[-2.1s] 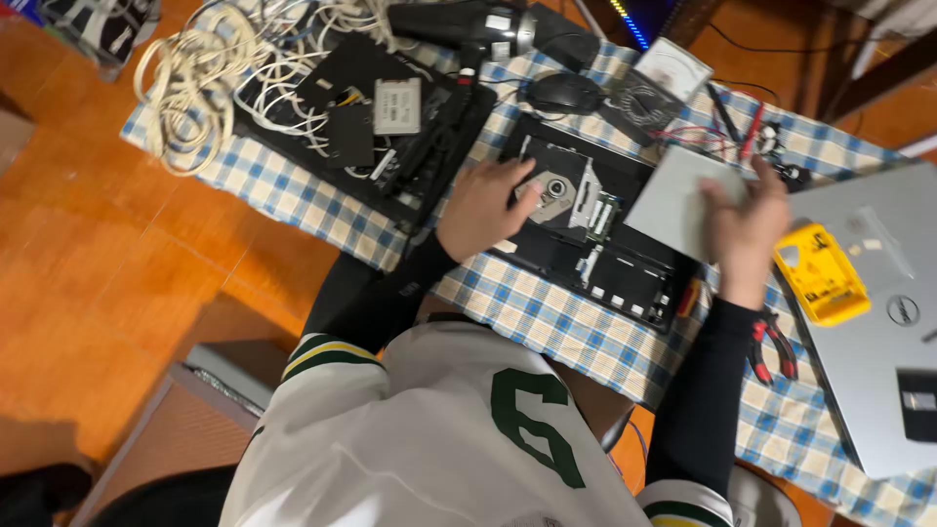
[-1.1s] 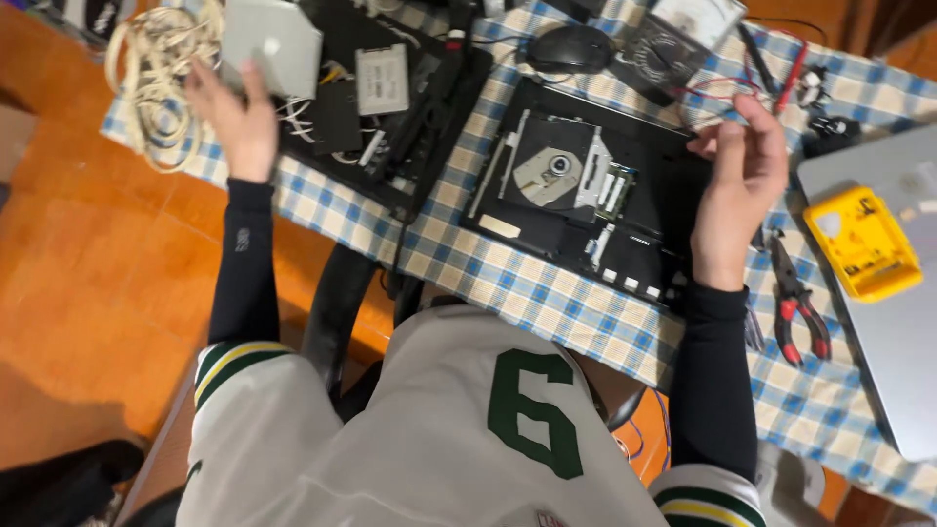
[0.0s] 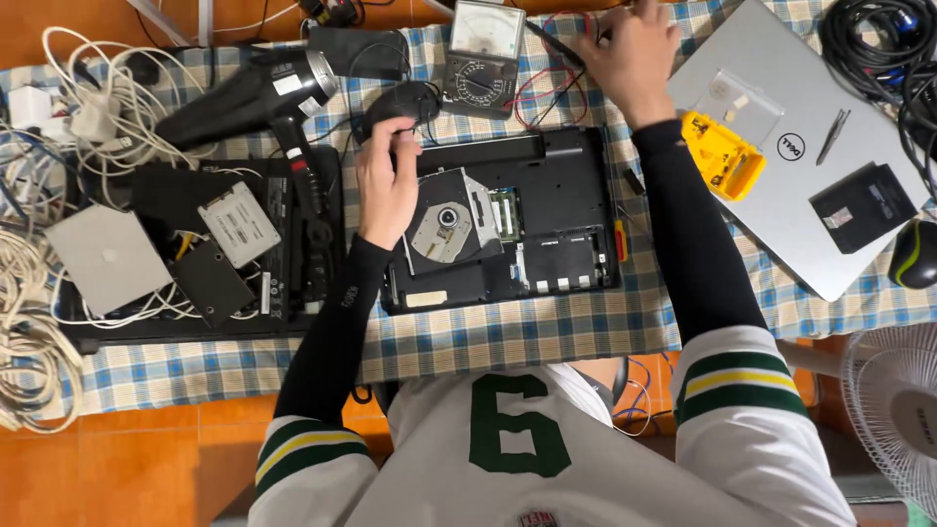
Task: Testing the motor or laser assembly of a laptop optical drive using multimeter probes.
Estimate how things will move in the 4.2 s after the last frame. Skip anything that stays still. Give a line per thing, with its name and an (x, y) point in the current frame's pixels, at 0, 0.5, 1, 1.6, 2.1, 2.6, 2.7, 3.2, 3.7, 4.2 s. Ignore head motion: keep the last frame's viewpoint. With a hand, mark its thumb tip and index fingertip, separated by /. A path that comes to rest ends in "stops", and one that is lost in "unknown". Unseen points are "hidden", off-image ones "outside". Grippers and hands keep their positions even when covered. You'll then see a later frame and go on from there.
red multimeter probe: (589, 26) (589, 26) (575, 29) (567, 56) (609, 12) (589, 75) (598, 73) (635, 76) (661, 115) (529, 198)
black multimeter probe: (553, 41) (553, 41) (551, 27) (540, 52) (589, 5) (505, 76) (501, 75) (450, 137) (329, 126) (415, 187)
left hand: (405, 136)/(408, 126) (401, 142)/(404, 131) (420, 148)/(421, 134) (420, 146)/(426, 134) (455, 141)/(454, 113) (513, 89)/(508, 76) (494, 78)/(496, 63) (455, 135)/(464, 121) (308, 128)/(314, 117) (421, 197)/(441, 181)
right hand: (585, 42)/(605, 21) (566, 57)/(590, 21) (577, 48)/(586, 44) (554, 71)/(569, 59) (582, 38)/(589, 36) (559, 101)/(592, 48) (584, 97)/(639, 30) (642, 85)/(621, 99) (667, 113)/(645, 131) (516, 195)/(513, 196)

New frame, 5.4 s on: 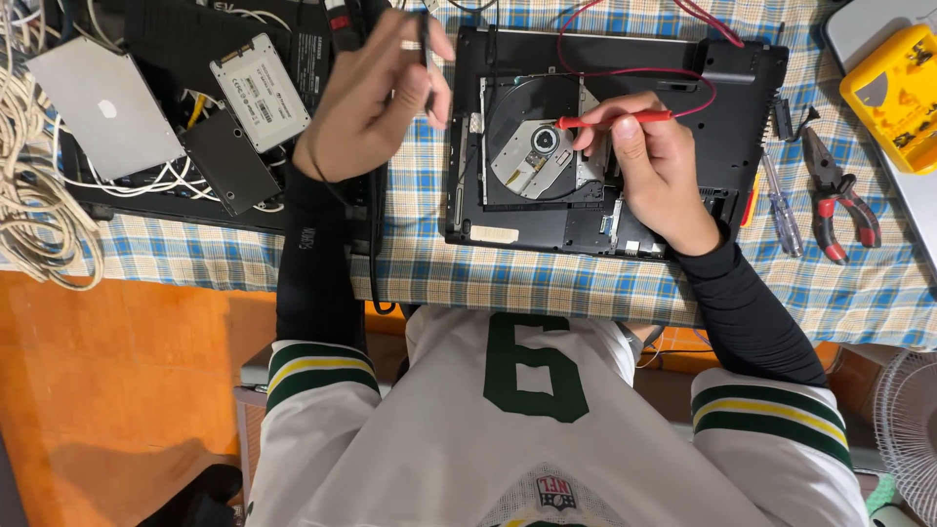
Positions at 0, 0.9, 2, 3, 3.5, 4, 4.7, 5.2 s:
red multimeter probe: (615, 120) (611, 126) (615, 121) (591, 152) (583, 163) (583, 163) (590, 165) (594, 167)
black multimeter probe: (427, 62) (492, 99) (496, 138) (498, 139) (501, 146) (504, 150) (514, 154) (521, 151)
left hand: (413, 66)/(436, 49) (500, 132)/(476, 117) (497, 133)/(504, 139) (480, 136)/(507, 141) (491, 145)/(507, 141) (497, 153)/(512, 150) (521, 161)/(525, 155) (525, 171)/(530, 152)
right hand: (623, 122)/(593, 120) (614, 130)/(589, 127) (615, 129)/(589, 121) (586, 149)/(573, 156) (575, 161)/(569, 167) (576, 166)/(572, 167) (581, 165)/(579, 170) (574, 163)/(564, 169)

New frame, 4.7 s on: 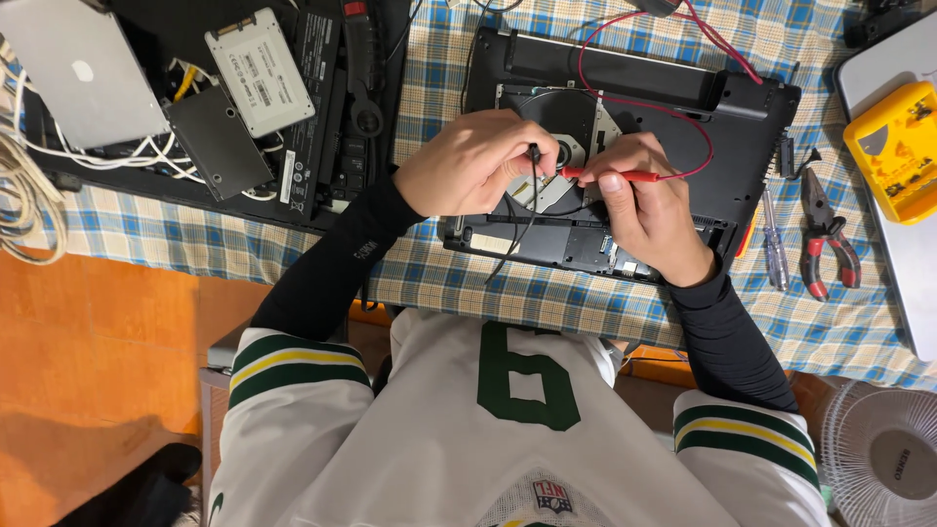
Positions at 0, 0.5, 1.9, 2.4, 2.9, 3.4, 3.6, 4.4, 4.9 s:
left hand: (540, 161)/(547, 157) (544, 173)/(554, 155) (526, 151)/(543, 137) (542, 159)/(549, 145) (539, 154)/(545, 136) (541, 157)/(544, 137) (542, 160)/(546, 139) (547, 160)/(554, 139) (553, 166)/(560, 155)

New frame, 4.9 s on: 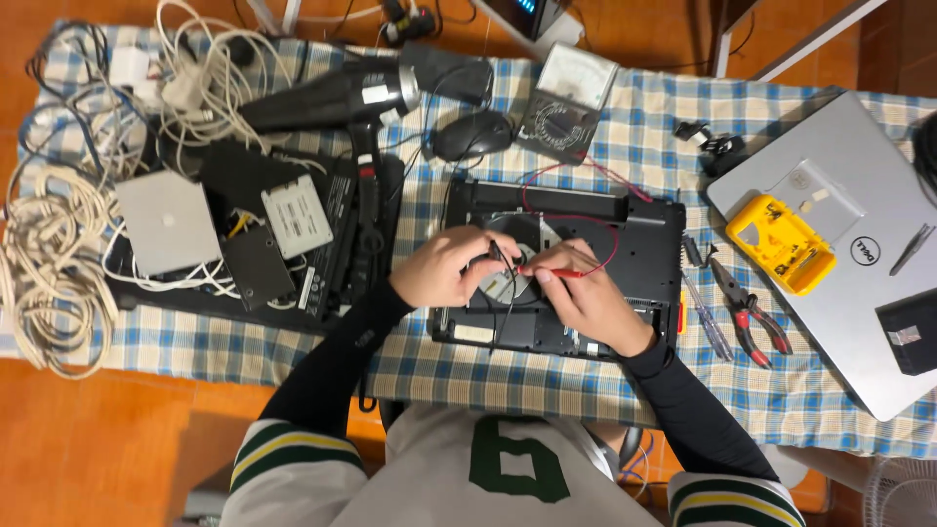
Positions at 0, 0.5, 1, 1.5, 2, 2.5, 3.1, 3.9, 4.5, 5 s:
left hand: (502, 265)/(506, 257) (504, 274)/(510, 259) (492, 265)/(498, 241) (501, 266)/(499, 246) (492, 259)/(503, 219) (489, 265)/(506, 237) (494, 268)/(508, 242) (494, 271)/(502, 252) stops

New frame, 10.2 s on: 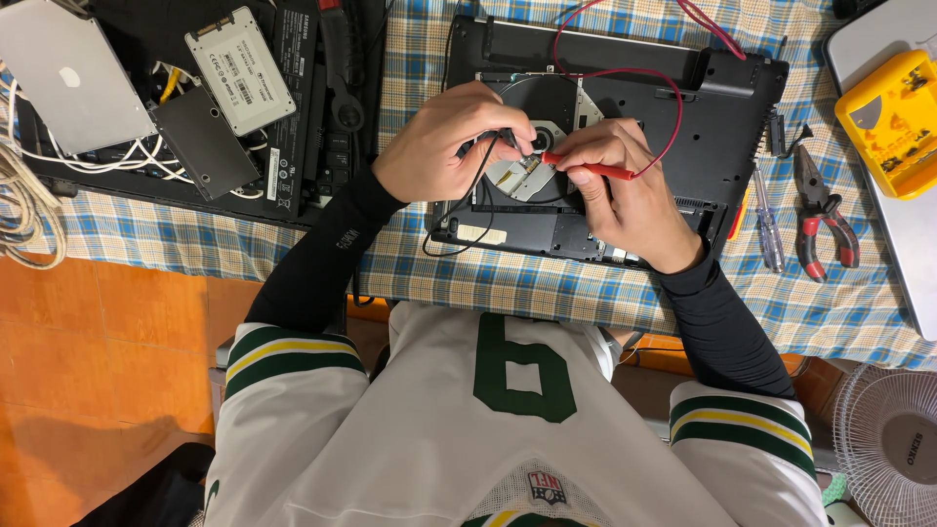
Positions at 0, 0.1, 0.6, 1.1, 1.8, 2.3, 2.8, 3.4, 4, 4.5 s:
red multimeter probe: (589, 165) (589, 166) (591, 164) (590, 169) (593, 165) (594, 163) (597, 162) (600, 164) (617, 159) (599, 168)
black multimeter probe: (509, 139) (507, 136) (516, 146) (510, 136) (513, 140) (515, 141) (512, 129) (527, 119) (477, 110) (536, 150)
left hand: (514, 141)/(527, 130) (515, 144)/(523, 131) (513, 140)/(529, 139) (518, 139)/(526, 132) (513, 142)/(529, 136) (513, 141)/(531, 137) (521, 142)/(528, 119) (531, 149)/(559, 102) (524, 141)/(520, 111) (537, 164)/(536, 139)
right hand: (565, 172)/(569, 164) (566, 172)/(569, 164) (567, 170)/(572, 161) (567, 171)/(574, 164) (570, 169)/(575, 160) (572, 164)/(577, 160) (574, 163)/(580, 157) (573, 174)/(585, 161) (587, 164)/(595, 136) (568, 180)/(578, 156)

